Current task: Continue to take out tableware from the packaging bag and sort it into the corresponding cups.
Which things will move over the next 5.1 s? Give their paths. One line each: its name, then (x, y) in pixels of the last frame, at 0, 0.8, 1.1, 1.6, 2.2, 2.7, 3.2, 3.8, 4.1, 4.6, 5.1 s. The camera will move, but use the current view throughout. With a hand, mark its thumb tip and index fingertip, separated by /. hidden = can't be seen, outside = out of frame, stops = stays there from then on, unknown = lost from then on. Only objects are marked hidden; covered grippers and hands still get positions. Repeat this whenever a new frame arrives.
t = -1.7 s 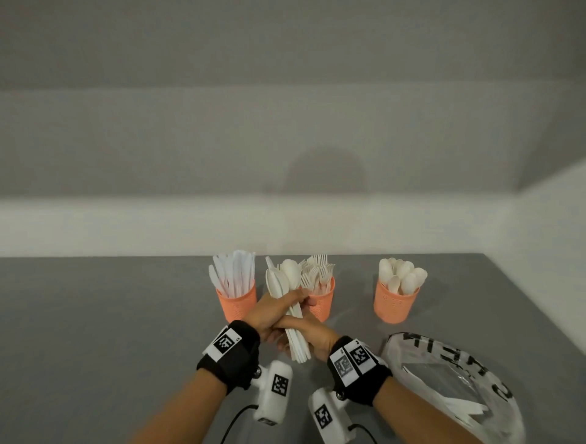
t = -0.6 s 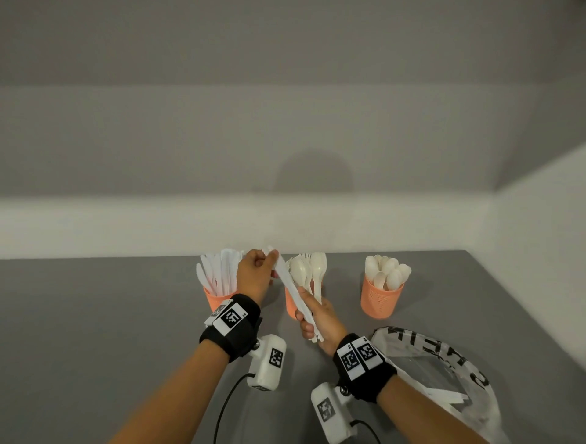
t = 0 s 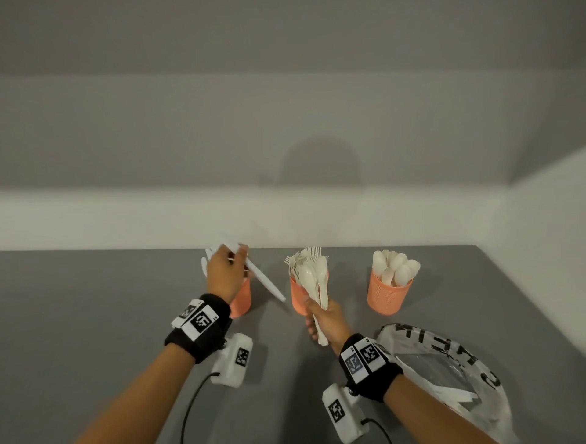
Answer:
bunch of white plastic cutlery: (317, 297) (311, 291) (311, 289) (318, 296) (333, 299) (333, 291) (320, 293) (342, 283) (347, 286) (343, 311) (387, 286)
few white plastic forks: hidden hidden hidden hidden (315, 282) (271, 243) (304, 305) (302, 283) (315, 280) (316, 283) (328, 288)
left hand: (241, 246)/(243, 247) (236, 267)/(231, 258) (259, 249)/(256, 241) (311, 281)/(314, 286) (308, 256)/(308, 262) (264, 222)/(269, 217) (327, 278)/(324, 288) (326, 269)/(323, 277) (331, 274)/(329, 275) (339, 274)/(333, 276) (337, 256)/(338, 267)
right hand: (303, 298)/(307, 310) (305, 282)/(294, 295) (307, 277)/(298, 294) (313, 288)/(305, 299) (323, 298)/(313, 313) (333, 308)/(333, 313) (316, 310)/(314, 299) (350, 284)/(338, 299) (339, 287)/(338, 299) (336, 288)/(329, 308) (378, 267)/(383, 272)

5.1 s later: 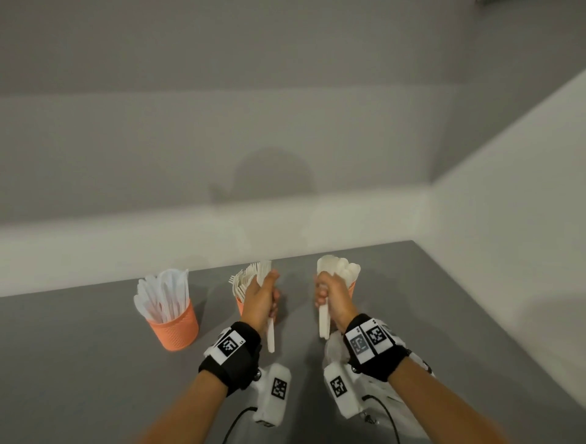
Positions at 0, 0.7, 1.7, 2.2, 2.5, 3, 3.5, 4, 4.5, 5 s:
clear plastic bag with black lettering: (389, 392) (389, 392) (389, 392) (389, 392) (389, 392) (373, 390) (373, 389) (368, 383) (381, 366) (394, 367)
bunch of white plastic cutlery: (324, 295) (350, 239) hidden hidden hidden hidden hidden hidden hidden hidden
few white plastic forks: (268, 305) (248, 263) hidden hidden hidden hidden hidden hidden hidden hidden
bundle of mixed white plastic cutlery: (383, 386) (383, 386) (383, 386) (383, 386) (383, 386) (383, 386) (360, 383) (369, 352) (394, 304) (304, 303)
left hand: (275, 270)/(276, 282) (248, 244)/(254, 257) (275, 274)/(262, 273) (296, 277)/(279, 248) (330, 319)/(332, 310) (355, 369)/(346, 341) (343, 371)/(340, 337) (333, 355)/(338, 336) (347, 336)/(355, 333) (280, 319)/(306, 331)
right hand: (314, 277)/(319, 282) (338, 229)/(342, 244) (313, 261)/(332, 249) (310, 259)/(331, 242) (338, 307)/(346, 315) (381, 399)/(372, 373) (362, 384)/(362, 375) (366, 364)/(360, 349) (372, 293)/(378, 296) (297, 291)/(297, 293)

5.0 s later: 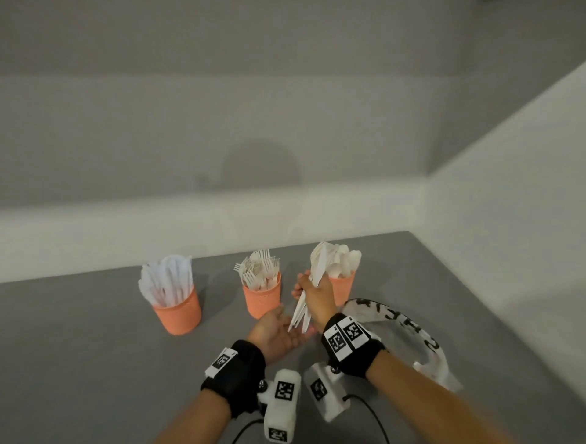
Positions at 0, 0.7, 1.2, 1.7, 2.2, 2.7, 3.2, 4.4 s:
bundle of mixed white plastic cutlery: (310, 286) (238, 293) (254, 304) (261, 292) (264, 307) (265, 304) (281, 304) (277, 310)
few white plastic knives: hidden hidden hidden hidden (246, 270) (238, 313) (220, 300) (238, 285)
left hand: (284, 304)/(309, 315) (262, 286)/(264, 286) (263, 280)/(264, 288) (260, 277)/(243, 273) (221, 241)/(226, 246) (250, 280)/(253, 288) (229, 259)/(230, 274) (260, 273)/(256, 286)
right hand: (300, 276)/(301, 278) (238, 319)/(237, 301) (242, 308)/(244, 312) (245, 296)/(257, 278) (250, 308)/(254, 309) (253, 296)/(248, 305) (270, 290)/(265, 304) (263, 292)/(249, 300)

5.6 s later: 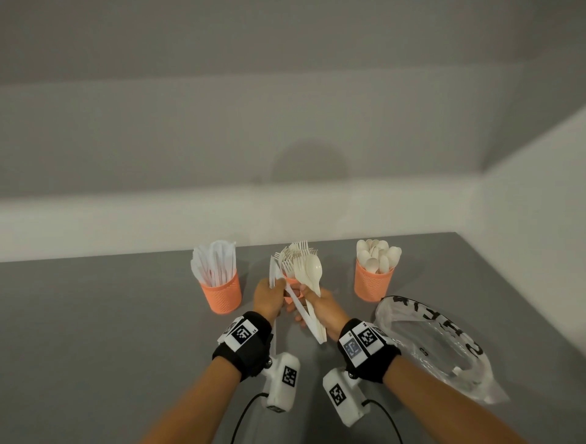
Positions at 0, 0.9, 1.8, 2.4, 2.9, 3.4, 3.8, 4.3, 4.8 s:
bundle of mixed white plastic cutlery: (311, 293) (301, 286) (301, 283) (310, 282) (327, 286) (325, 291) (353, 294) (424, 235) (406, 248)
few white plastic knives: (275, 298) (184, 224) hidden hidden hidden hidden hidden hidden hidden
few white plastic forks: hidden hidden hidden hidden (283, 270) (295, 265) (307, 290) (287, 238) (297, 239)
left hand: (280, 278)/(288, 288) (191, 208)/(200, 228) (230, 259)/(223, 245) (300, 260)/(308, 272) (279, 250)/(286, 249) (313, 263)/(314, 264) (325, 266)/(327, 280) (281, 213)/(292, 229) (303, 224)/(303, 241)
right hand: (299, 281)/(288, 292) (292, 284)/(288, 290) (292, 276)/(284, 284) (305, 266)/(295, 287) (311, 271)/(297, 278) (310, 278)/(306, 289) (349, 277)/(338, 274) (430, 227)/(429, 222) (406, 245)/(406, 239)

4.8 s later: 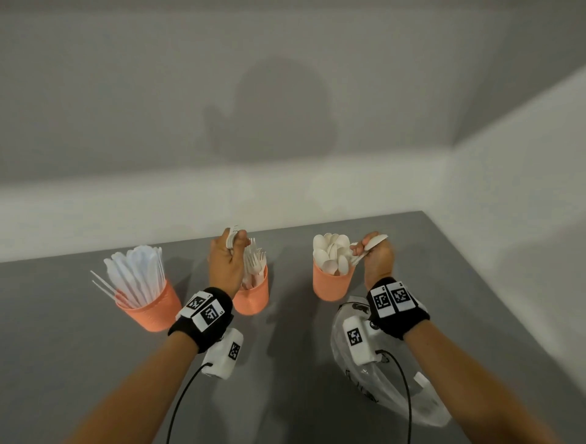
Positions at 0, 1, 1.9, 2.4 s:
left hand: (240, 229)/(245, 246) (263, 268)/(259, 260) (279, 261)/(256, 234) (266, 304)/(276, 303)
right hand: (367, 244)/(367, 240) (317, 246)/(323, 231) (321, 239)/(328, 221) (351, 318)/(374, 268)

